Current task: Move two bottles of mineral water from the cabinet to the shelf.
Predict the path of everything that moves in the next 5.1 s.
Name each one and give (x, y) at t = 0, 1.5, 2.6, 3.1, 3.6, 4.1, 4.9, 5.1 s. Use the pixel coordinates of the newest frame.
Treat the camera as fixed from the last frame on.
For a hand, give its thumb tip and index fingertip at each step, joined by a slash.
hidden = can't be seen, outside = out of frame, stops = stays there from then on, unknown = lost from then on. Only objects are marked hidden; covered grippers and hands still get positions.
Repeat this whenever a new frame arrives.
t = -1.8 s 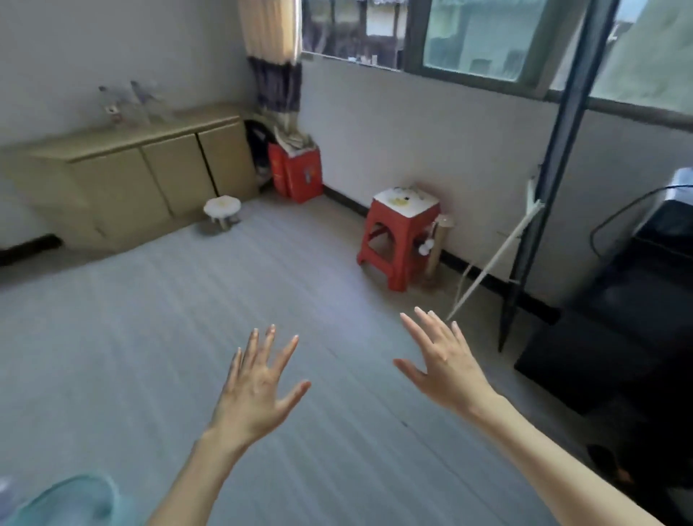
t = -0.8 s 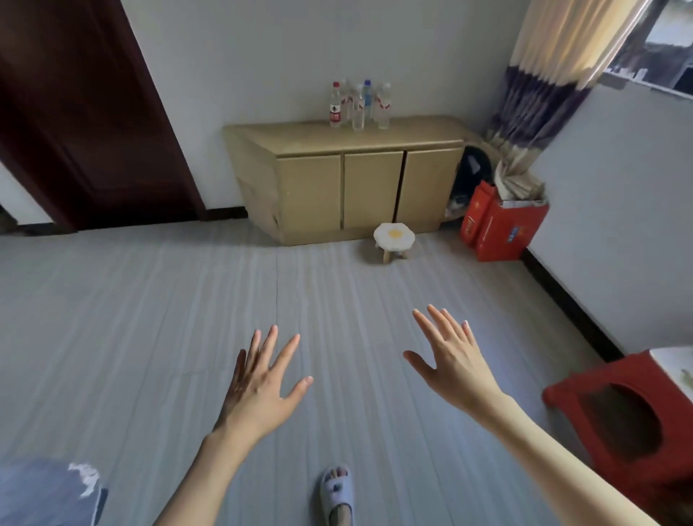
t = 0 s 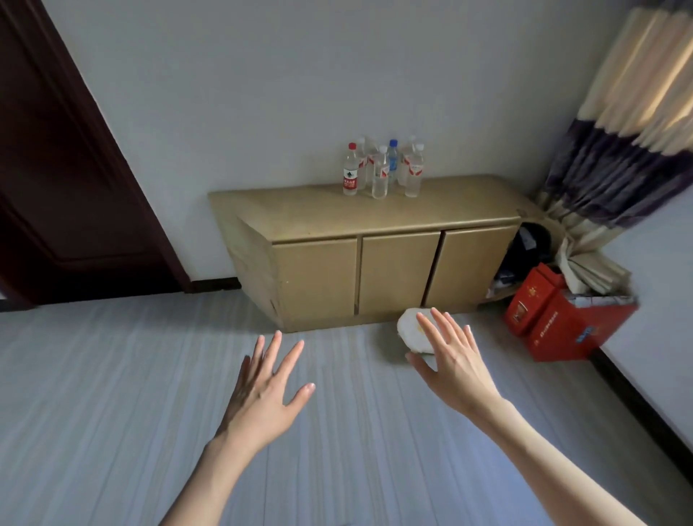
white-capped water bottle with red label: (380, 175) (380, 175) (381, 163) (393, 160) (429, 190) (476, 316) hidden hidden
white-capped water bottle with red label: (415, 172) (415, 172) (415, 169) (422, 167) (453, 218) (477, 377) hidden hidden
left hand: (308, 384)/(296, 331) (380, 166)/(369, 153) (387, 148)/(376, 149) (399, 134)/(400, 140) (447, 156)/(451, 177) (516, 295)/(523, 308) unknown
right hand: (409, 351)/(419, 310) (410, 170)/(421, 164) (410, 160)/(417, 158) (427, 142)/(427, 153) (469, 188)/(472, 203) (514, 335)/(526, 378) unknown

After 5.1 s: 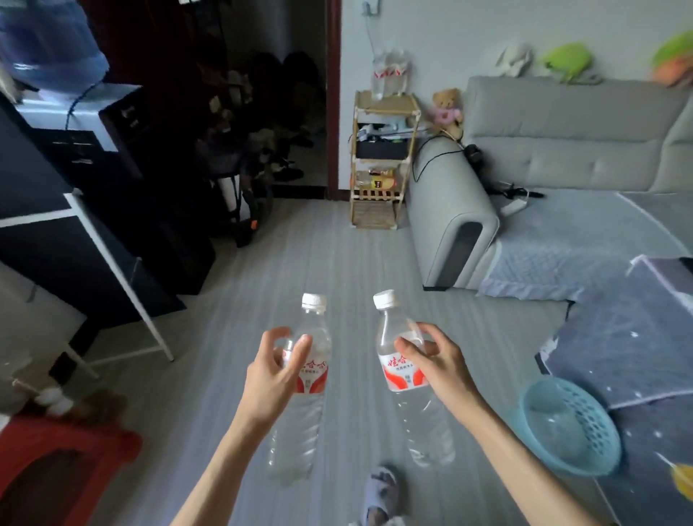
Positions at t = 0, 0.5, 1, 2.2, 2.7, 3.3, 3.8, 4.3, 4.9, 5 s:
white-capped water bottle with red label: (301, 388) (352, 203) (357, 142) (389, 74) (393, 64) (398, 64) stops
white-capped water bottle with red label: (413, 380) (416, 201) (408, 135) (412, 71) (407, 69) (411, 56) stops
left hand: (311, 337)/(299, 337) (354, 172)/(344, 180) (359, 121)/(353, 128) (392, 65)/(382, 65) (398, 64)/(388, 62) (401, 70)/(397, 59) (396, 58)/(402, 50) stops
right hand: (395, 342)/(403, 331) (406, 182)/(410, 183) (403, 121)/(406, 127) (408, 63)/(412, 70) (403, 69)/(413, 70) (412, 60)/(412, 48) (412, 59)/(408, 54) (411, 57)/(408, 53) stops

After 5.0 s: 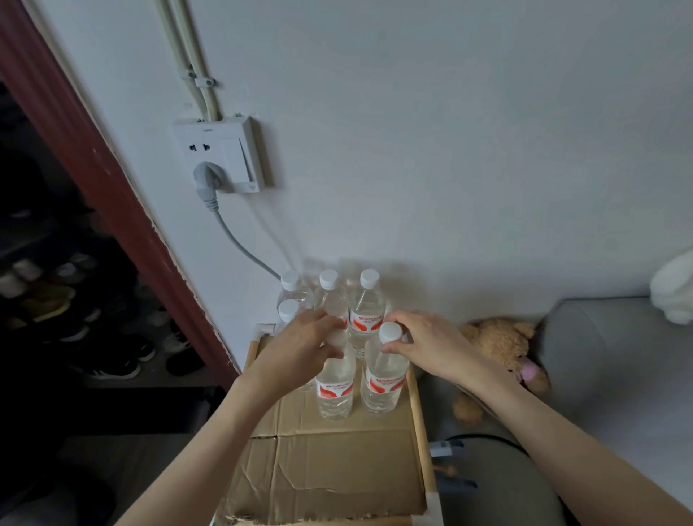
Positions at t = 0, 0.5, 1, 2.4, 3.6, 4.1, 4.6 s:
white-capped water bottle with red label: (336, 380) (336, 345) (333, 344) hidden hidden hidden hidden
white-capped water bottle with red label: (386, 370) (373, 341) (368, 340) hidden hidden hidden hidden
left hand: (341, 343)/(346, 319) (340, 314)/(342, 292) (338, 311)/(342, 288) outside unknown
right hand: (377, 345)/(380, 323) (365, 316)/(369, 296) (360, 317)/(364, 294) outside unknown

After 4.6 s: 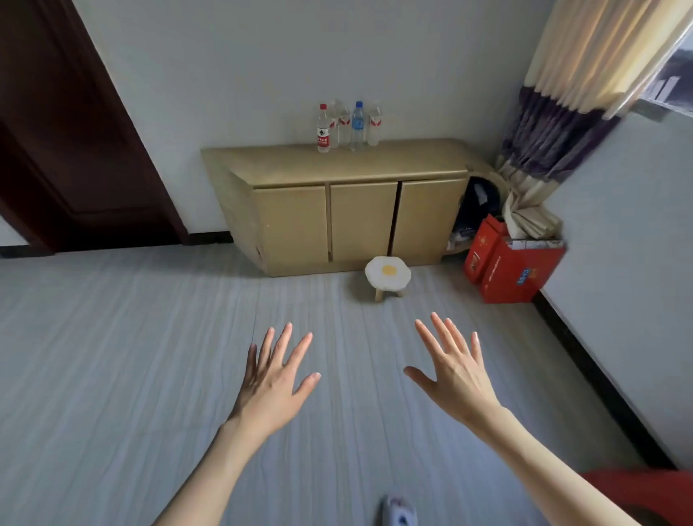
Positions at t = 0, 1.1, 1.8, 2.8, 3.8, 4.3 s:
white-capped water bottle with red label: (332, 126) (332, 126) (332, 126) (333, 117) (395, 76) (430, 160)
white-capped water bottle with red label: (343, 123) (343, 123) (343, 123) (345, 113) (417, 90) (412, 181)
left hand: (320, 376)/(306, 326) (323, 130)/(315, 133) (328, 112)/(324, 104) (331, 93)/(331, 91) (401, 36)/(410, 33) (455, 104)/(463, 89)
right hand: (404, 364)/(419, 315) (361, 141)/(367, 131) (351, 104)/(353, 101) (340, 92)/(344, 91) (415, 54)/(422, 52) (425, 107)/(434, 117)

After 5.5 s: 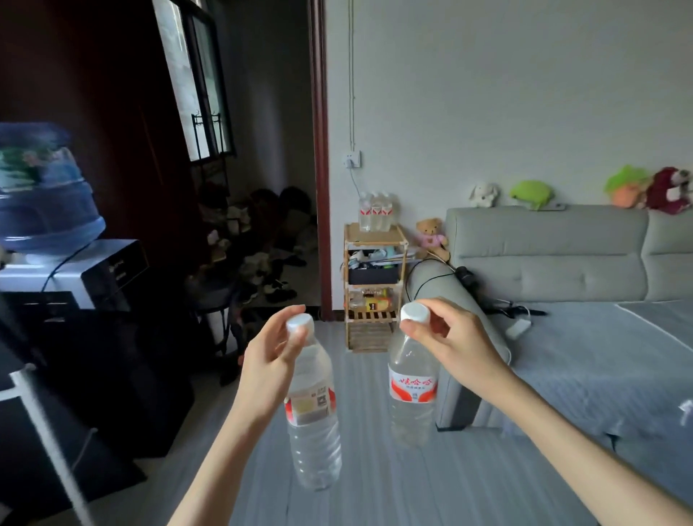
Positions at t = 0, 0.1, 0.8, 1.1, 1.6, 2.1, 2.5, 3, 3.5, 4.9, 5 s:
white-capped water bottle with red label: (311, 403) (321, 361) (331, 232) (344, 214) (358, 196) (362, 200) (365, 199) stops
white-capped water bottle with red label: (413, 377) (401, 335) (361, 218) (372, 206) (379, 192) (375, 194) stops
left hand: (306, 323)/(312, 305) (316, 294)/(320, 281) (336, 203)/(335, 204) (347, 192)/(348, 193) (360, 182)/(360, 182) (364, 196)/(365, 192) (366, 199)/(365, 193) (371, 199)/(368, 195) stops
right hand: (400, 324)/(402, 313) (394, 294)/(397, 287) (363, 202)/(366, 207) (372, 195)/(372, 194) (377, 183)/(378, 186) (376, 190)/(378, 191) (377, 197)/(378, 198) stops

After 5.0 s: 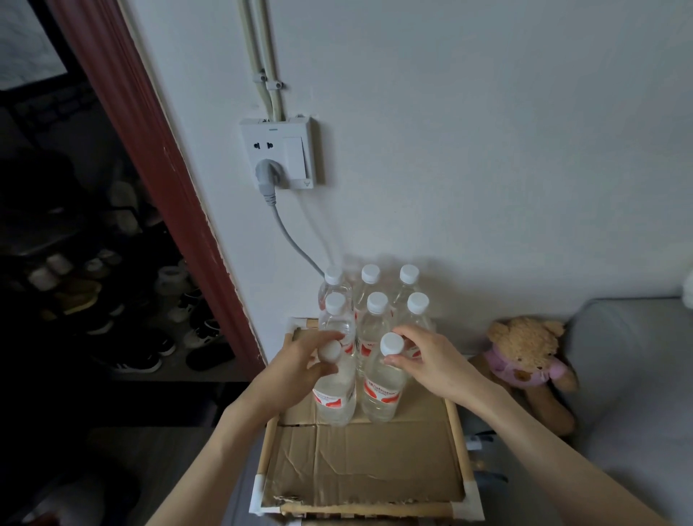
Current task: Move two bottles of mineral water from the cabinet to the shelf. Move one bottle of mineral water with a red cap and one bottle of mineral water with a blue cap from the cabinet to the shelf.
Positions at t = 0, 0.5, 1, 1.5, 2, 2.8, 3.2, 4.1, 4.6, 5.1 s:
white-capped water bottle with red label: (335, 386) (339, 374) (339, 369) (337, 370) (337, 370) (344, 382) hidden hidden hidden hidden
white-capped water bottle with red label: (383, 380) (379, 370) (378, 364) (379, 367) (378, 366) (386, 378) hidden hidden hidden hidden
left hand: (336, 366)/(346, 335) (346, 343)/(345, 316) (345, 377)/(327, 330) (344, 397)/(326, 376) (343, 394)/(324, 376) (313, 484)/(272, 427) unknown
right hand: (382, 358)/(385, 341) (378, 346)/(373, 327) (379, 374)/(393, 334) (372, 397)/(391, 365) (367, 394)/(391, 363) (352, 497)/(352, 425) outside unknown

